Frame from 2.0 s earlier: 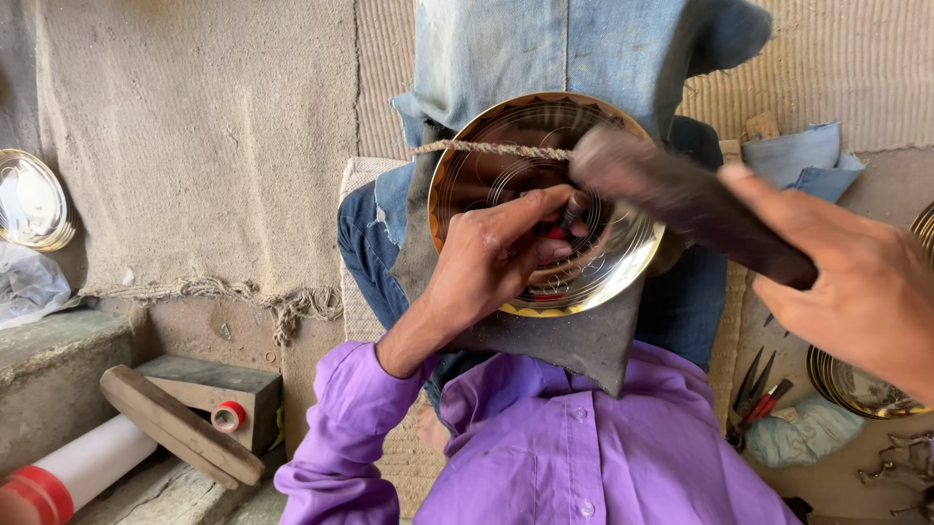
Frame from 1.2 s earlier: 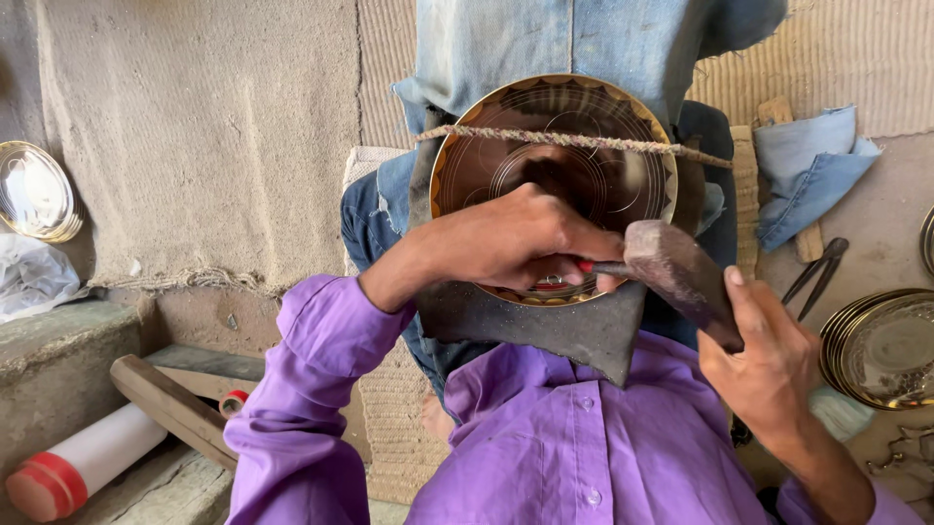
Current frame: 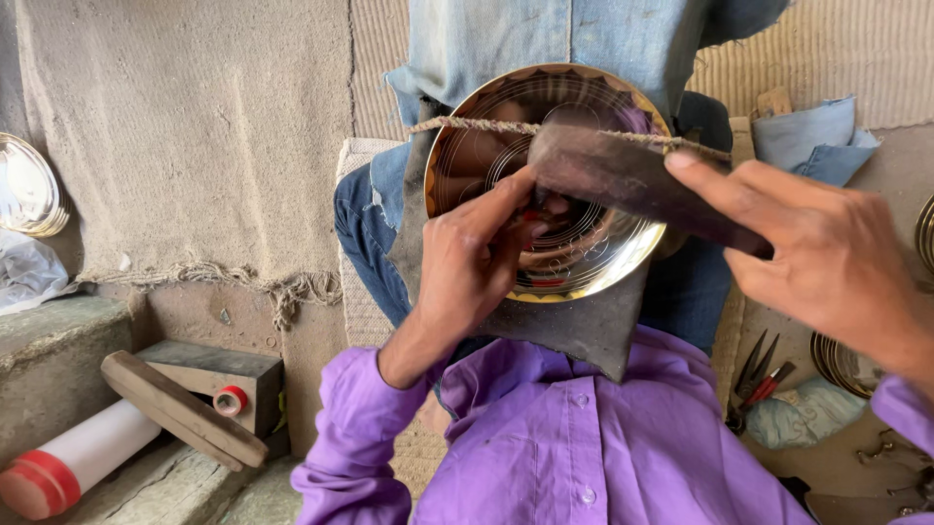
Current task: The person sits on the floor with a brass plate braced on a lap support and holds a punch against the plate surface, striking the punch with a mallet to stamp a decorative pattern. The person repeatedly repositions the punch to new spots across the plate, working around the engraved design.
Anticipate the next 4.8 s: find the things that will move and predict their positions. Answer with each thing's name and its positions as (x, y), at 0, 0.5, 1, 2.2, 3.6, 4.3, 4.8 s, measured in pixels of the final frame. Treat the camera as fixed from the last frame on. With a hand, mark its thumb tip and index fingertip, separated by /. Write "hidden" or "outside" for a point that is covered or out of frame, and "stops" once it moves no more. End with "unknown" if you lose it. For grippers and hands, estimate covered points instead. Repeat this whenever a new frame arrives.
dark wooden mallet stick: (647, 187) (622, 143) (627, 156) (708, 325) (834, 226) (808, 199) (665, 133)
metal punch with red band: (531, 213) (495, 210) (508, 208) (592, 278) (616, 209) (610, 225) (543, 207)
left hand: (534, 224)/(541, 167) (517, 222)/(485, 180) (531, 218)/(503, 179) (566, 292)/(634, 282) (611, 242)/(644, 173) (601, 244)/(638, 190) (556, 221)/(538, 164)
right hand: (740, 243)/(683, 160) (755, 190)/(648, 103) (747, 193)/(654, 99) (689, 328)/(755, 318) (723, 295)/(788, 271) (759, 281)/(805, 218) (793, 189)/(700, 105)

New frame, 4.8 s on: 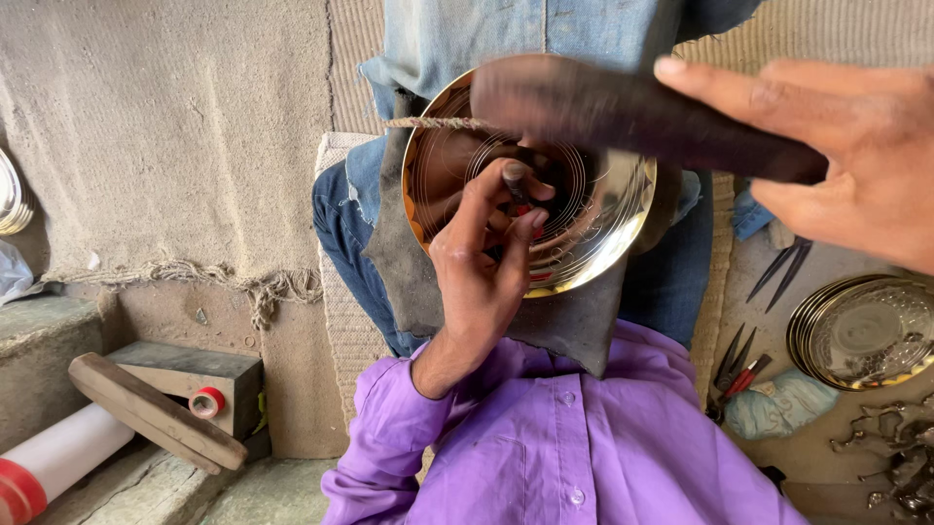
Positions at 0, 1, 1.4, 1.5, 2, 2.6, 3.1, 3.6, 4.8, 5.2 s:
dark wooden mallet stick: (645, 120) (693, 193) (715, 301) (730, 319) (725, 255) (667, 129) (651, 166) (910, 216) (729, 302) (819, 367)
metal punch with red band: (521, 201) (586, 208) (609, 269) (609, 278) (596, 245) (536, 202) (514, 205) (581, 210) (595, 264) (592, 282)
left hand: (536, 215)/(514, 156) (582, 231)/(604, 160) (589, 276)/(660, 262) (589, 292)/(655, 287) (584, 262)/(641, 219) (537, 222)/(541, 164) (531, 219)/(511, 169) (578, 244)/(599, 173) (580, 280)/(648, 252) (568, 293)/(645, 288)
right hand: (776, 175)/(680, 89) (783, 254)/(749, 166) (713, 330)/(767, 304) (705, 330)/(757, 311) (715, 305)/(782, 249) (738, 215)/(695, 79) (788, 205)/(677, 127) (808, 254)/(840, 243) (704, 337)/(775, 300) (721, 348)/(821, 323)

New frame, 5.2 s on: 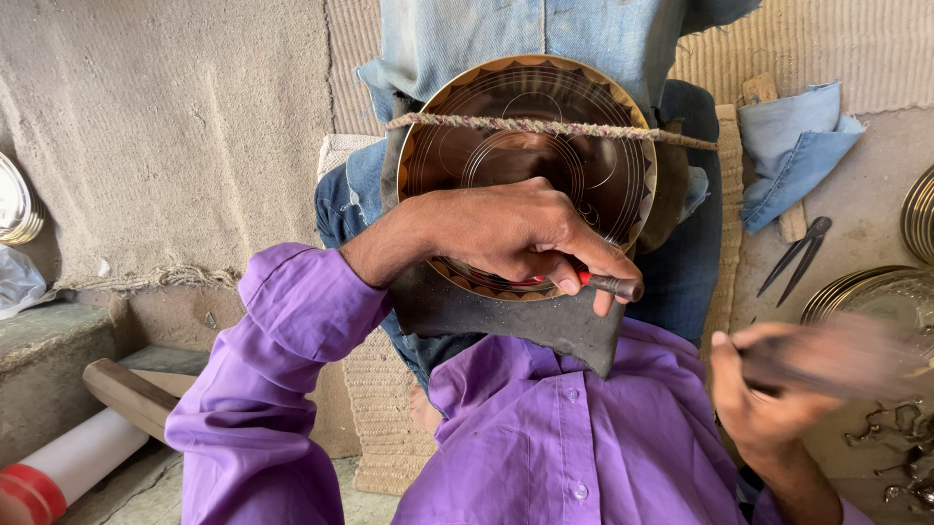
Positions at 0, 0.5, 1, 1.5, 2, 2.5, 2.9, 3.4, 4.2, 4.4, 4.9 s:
dark wooden mallet stick: (820, 360) (699, 265) (648, 144) (576, 152) (584, 122) (630, 166) (724, 246) (770, 331) (646, 165) (603, 144) (606, 93)
metal punch with red band: (594, 281) (583, 244) (515, 213) (474, 231) (479, 220) (502, 211) (563, 231) (576, 272) (502, 208) (479, 217) (465, 223)
left hand: (571, 292)/(645, 287) (570, 264)/(621, 215) (519, 231)/(518, 176) (497, 235)/(458, 211) (501, 228)/(465, 191) (518, 229)/(502, 181) (559, 257)/(598, 187) (554, 287)/(631, 260) (509, 231)/(502, 168) (497, 233)/(461, 182) (493, 225)/(448, 195)
right hand: (725, 342)/(822, 317) (719, 320)/(756, 267) (729, 214)/(688, 101) (737, 160)/(589, 109) (721, 154)/(609, 62) (746, 214)/(662, 123) (695, 301)/(764, 234) (709, 340)/(736, 328) (716, 233)/(693, 126) (713, 189)/(631, 105) (712, 123)/(625, 33)

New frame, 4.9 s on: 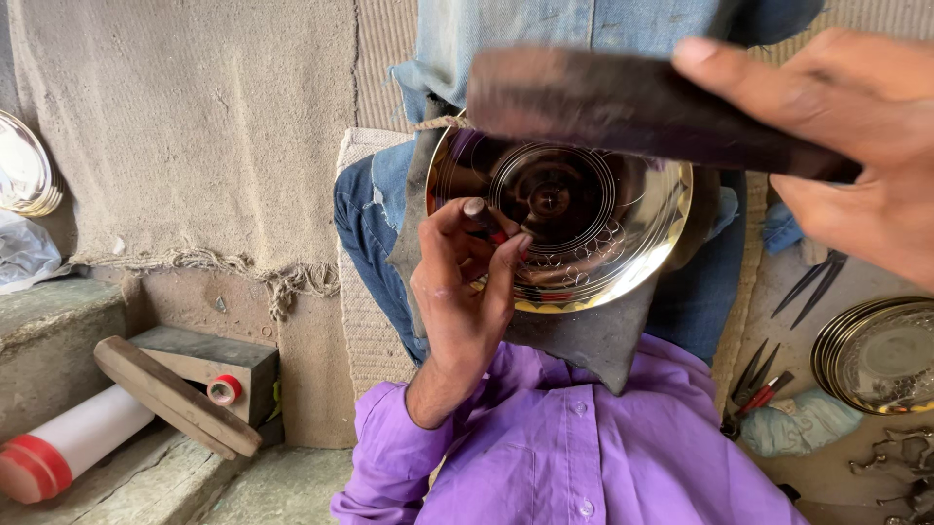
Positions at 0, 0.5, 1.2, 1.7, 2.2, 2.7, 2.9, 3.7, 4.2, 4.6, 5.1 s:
dark wooden mallet stick: (654, 114) (633, 173) (649, 168) (746, 164) (742, 254) (781, 287) (752, 240) (709, 59) (718, 47) (643, 118) (693, 230)
metal punch with red band: (492, 230) (496, 230) (502, 219) (556, 216) (588, 241) (590, 257) (579, 238) (485, 221) (479, 216) (511, 206) (577, 230)
left hand: (519, 235)/(477, 201) (520, 233)/(481, 194) (523, 230)/(489, 180) (555, 244)/(574, 176) (580, 262)/(634, 210) (566, 275)/(634, 238) (562, 256)/(614, 202) (508, 229)/(469, 193) (506, 222)/(460, 190) (524, 220)/(502, 169) (561, 249)/(605, 192)
right hand: (760, 154)/(685, 56) (754, 193)/(652, 127) (758, 199)/(678, 115) (742, 259)/(790, 127) (729, 316)/(790, 242) (718, 318)/(780, 280) (731, 293)/(774, 225) (742, 170)/(703, 30) (747, 148)/outside (760, 184)/(688, 63) (741, 283)/(743, 196)

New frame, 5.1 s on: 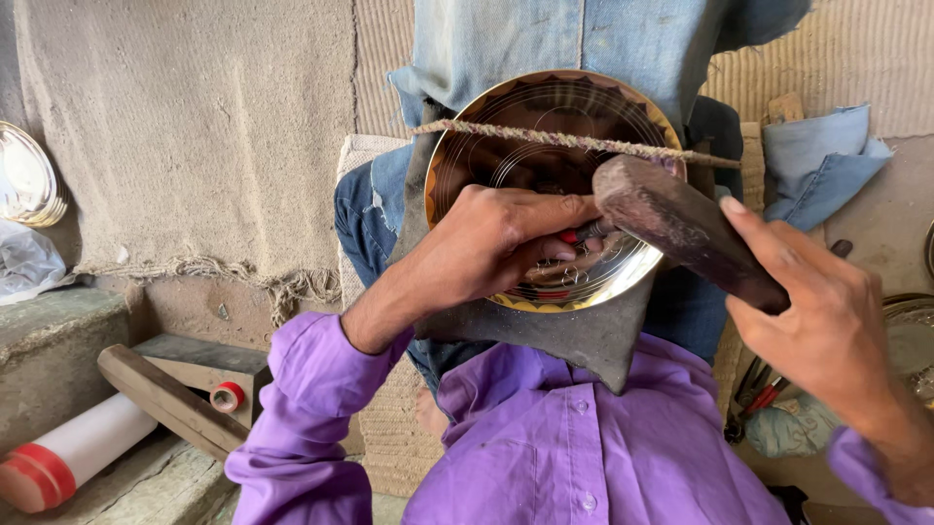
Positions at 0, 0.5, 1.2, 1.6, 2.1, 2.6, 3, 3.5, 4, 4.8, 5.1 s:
dark wooden mallet stick: (689, 233) (722, 268) (762, 252) (769, 119) (807, 228) (807, 378) (769, 320) (678, 267) (657, 223) (608, 206) (636, 186)
metal punch with red band: (578, 233) (585, 230) (546, 179) (515, 209) (569, 236) (597, 295) (592, 297) (577, 272) (507, 258) (502, 258) (520, 253)
engraved brass plate: (556, 191) (556, 191) (556, 191) (557, 189) (551, 224) stops
left hand: (563, 251)/(605, 196) (575, 256)/(622, 207) (547, 198)/(571, 160) (533, 218)/(523, 186) (570, 264)/(583, 198) (583, 309)/(636, 280) (578, 313)/(625, 281) (571, 286)/(595, 239) (528, 267)/(509, 230) (521, 266)/(492, 232) (535, 269)/(515, 220)
right hand: (736, 284)/(736, 201) (705, 327)/(770, 256) (676, 300)/(766, 232) (667, 203)/(785, 113) (691, 278)/(733, 267) (737, 379)/(852, 358) (696, 349)/(755, 316) (715, 322)/(709, 248) (695, 282)/(689, 191) (701, 225)/(619, 181) (724, 236)/(656, 154)

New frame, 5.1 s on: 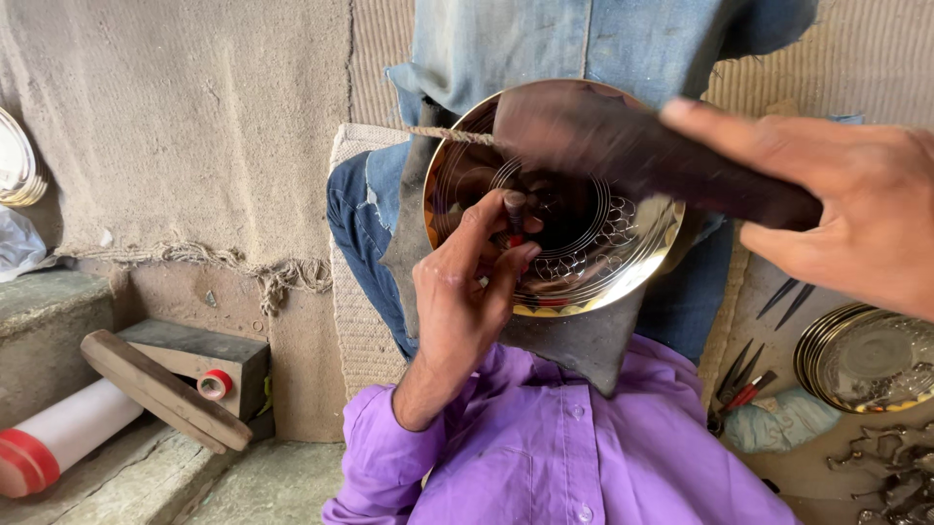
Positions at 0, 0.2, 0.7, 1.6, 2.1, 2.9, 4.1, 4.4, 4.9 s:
dark wooden mallet stick: (654, 155) (659, 161) (685, 208) (659, 199) (615, 189) (663, 178) (724, 302) (828, 375) (688, 271)
metal punch with red band: (514, 230) (525, 230) (541, 227) (516, 226) (486, 242) (531, 231) (589, 267) (593, 285) (577, 254)
left hand: (530, 250)/(510, 191) (535, 251)/(524, 189) (545, 251)/(556, 194) (520, 245)/(518, 186) (511, 248)/(475, 217) (547, 250)/(533, 198) (574, 283)/(633, 242) (570, 296)/(640, 279) (565, 271)/(608, 221)
right hand: (754, 216)/(682, 113) (744, 224)/(679, 123) (742, 280)/(728, 173) (759, 268)/(695, 165) (742, 213)/(619, 147) (788, 226)/(687, 136) (708, 346)/(764, 297) (725, 353)/(838, 335) (725, 320)/(741, 256)

